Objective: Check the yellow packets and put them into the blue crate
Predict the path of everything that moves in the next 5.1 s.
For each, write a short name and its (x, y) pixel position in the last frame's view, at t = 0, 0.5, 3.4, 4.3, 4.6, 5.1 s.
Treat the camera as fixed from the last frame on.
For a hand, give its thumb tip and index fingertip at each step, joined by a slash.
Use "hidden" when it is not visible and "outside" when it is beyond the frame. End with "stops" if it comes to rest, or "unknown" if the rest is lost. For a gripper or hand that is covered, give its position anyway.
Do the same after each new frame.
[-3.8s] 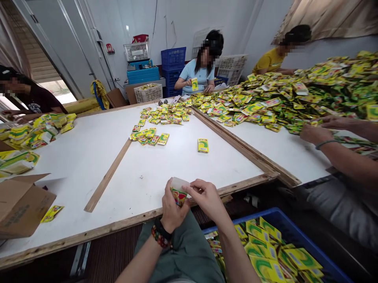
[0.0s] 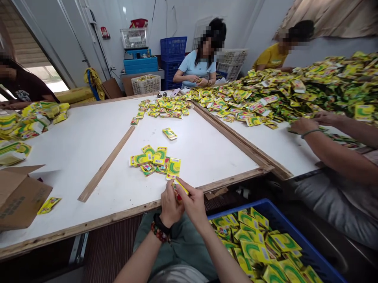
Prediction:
heap of yellow packets: (257, 248) (257, 248) outside outside outside outside
right hand: (176, 187)/(173, 179) (169, 194)/(164, 181) outside outside outside (227, 266)/(234, 253)

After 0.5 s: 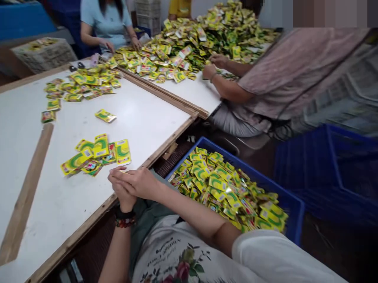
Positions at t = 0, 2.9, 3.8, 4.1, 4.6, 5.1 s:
right hand: (117, 184)/(107, 175) (247, 184)/(254, 180) (254, 202)/(262, 202) (243, 194)/(254, 192) (192, 196)/(195, 185) (252, 209)/(262, 206)

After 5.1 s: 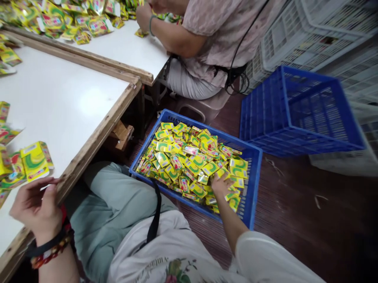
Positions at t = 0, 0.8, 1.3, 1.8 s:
right hand: (218, 172)/(226, 166) (166, 150)/(167, 145) (216, 150)/(224, 144) (186, 144)/(186, 138)

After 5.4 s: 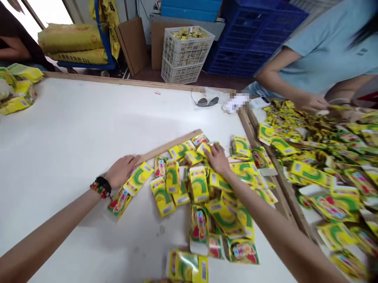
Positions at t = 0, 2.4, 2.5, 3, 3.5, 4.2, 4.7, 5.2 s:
wooden stick: (157, 151) (143, 196) (142, 198) (132, 206) stops
long yellow packet: hidden outside outside (118, 250) (113, 276) outside stops
left hand: (137, 166)/(141, 157) (118, 235)/(122, 216) (118, 235)/(121, 215) outside outside outside outside outside

